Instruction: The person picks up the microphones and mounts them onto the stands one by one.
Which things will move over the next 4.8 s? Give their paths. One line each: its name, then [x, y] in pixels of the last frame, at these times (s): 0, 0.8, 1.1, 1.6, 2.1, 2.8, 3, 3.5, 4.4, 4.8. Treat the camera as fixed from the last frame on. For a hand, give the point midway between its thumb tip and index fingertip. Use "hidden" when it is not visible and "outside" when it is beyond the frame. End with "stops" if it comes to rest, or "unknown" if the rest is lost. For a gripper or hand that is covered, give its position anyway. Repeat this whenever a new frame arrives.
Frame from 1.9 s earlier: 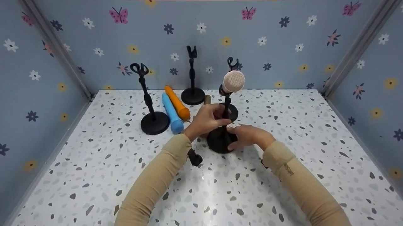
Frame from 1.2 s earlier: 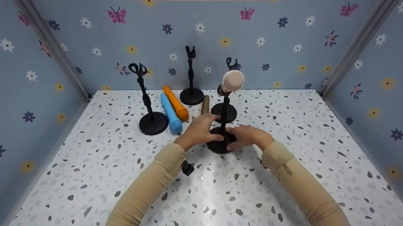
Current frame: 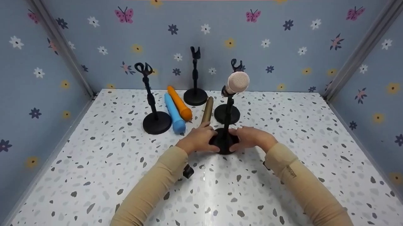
black stand with pale pink microphone: [228, 117] [240, 117] [247, 116] [259, 114] [267, 111] [274, 107] [275, 105] stops
left hand: [214, 139] [224, 140] [231, 138] [240, 135] [246, 136] [250, 131] [251, 128] [253, 126] [252, 126] [248, 122]
right hand: [224, 137] [234, 138] [241, 138] [252, 136] [258, 133] [263, 129] [263, 126] stops

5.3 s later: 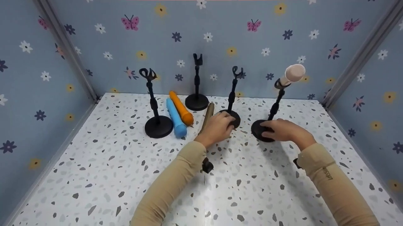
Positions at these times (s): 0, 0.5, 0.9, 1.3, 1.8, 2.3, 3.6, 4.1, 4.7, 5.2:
gold microphone: [208, 119] [208, 119] [208, 119] [208, 119] [208, 119] [208, 119] [204, 126] [207, 127] [207, 130] [207, 131]
left hand: [230, 120] [192, 120] [166, 124] [158, 126] stops
right hand: [257, 127] [243, 124] [229, 126] [219, 127] [213, 127] [207, 126] [198, 131] [200, 133] stops

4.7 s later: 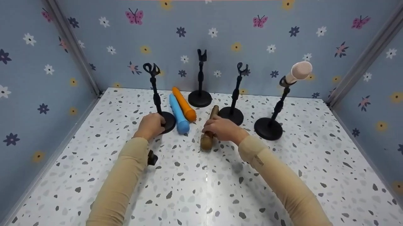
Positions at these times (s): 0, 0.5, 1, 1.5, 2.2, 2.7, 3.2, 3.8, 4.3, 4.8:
gold microphone: [210, 127] [210, 128] [211, 130] [206, 130] [206, 126] [217, 125] [229, 122] [237, 117] [243, 114] [243, 114]
right hand: [204, 130] [204, 132] [203, 133] [197, 132] [192, 126] [203, 124] [213, 116] [227, 102] [237, 95] [237, 97]

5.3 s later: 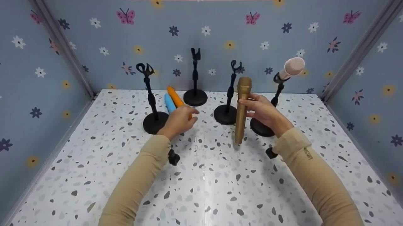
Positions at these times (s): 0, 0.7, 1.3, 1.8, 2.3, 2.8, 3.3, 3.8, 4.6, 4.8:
gold microphone: [242, 111] [249, 113] [248, 114] [248, 115] [249, 116] [251, 116] [244, 117] [242, 113] [242, 111] [242, 108]
black microphone stand: [230, 95] [232, 95] [231, 95] [231, 95] [232, 100] [229, 105] [216, 109] stops
left hand: [193, 113] [224, 106] [225, 104] [224, 105] [227, 105] [224, 113] [212, 118] [209, 117] [209, 104] [210, 99]
right hand: [235, 95] [243, 96] [242, 97] [242, 98] [243, 99] [244, 99] [239, 103] [237, 99] [235, 97] [235, 93]

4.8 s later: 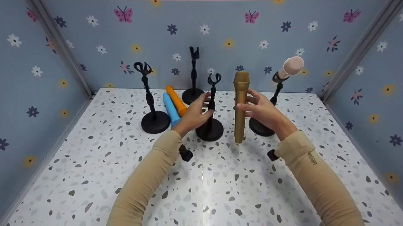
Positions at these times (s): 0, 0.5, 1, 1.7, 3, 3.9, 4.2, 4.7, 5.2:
gold microphone: [241, 107] [243, 88] [238, 85] [251, 62] [226, 63] [224, 71] stops
left hand: [208, 99] [213, 91] [213, 90] [214, 88] [217, 87] [216, 95] [213, 100] stops
right hand: [234, 93] [238, 77] [232, 74] [238, 59] [215, 58] [218, 71] stops

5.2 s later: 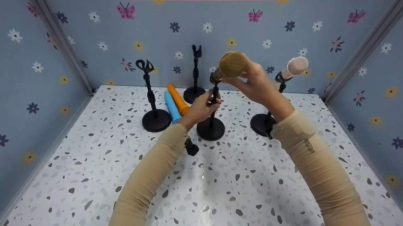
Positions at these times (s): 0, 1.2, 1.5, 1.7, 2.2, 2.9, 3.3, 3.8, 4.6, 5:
gold microphone: [227, 68] [224, 68] [223, 68] [223, 67] [223, 67] [221, 67] [224, 74] stops
right hand: [219, 69] [216, 68] [216, 67] [216, 67] [215, 67] [213, 67] [215, 72] [212, 72] [220, 77] [222, 109]

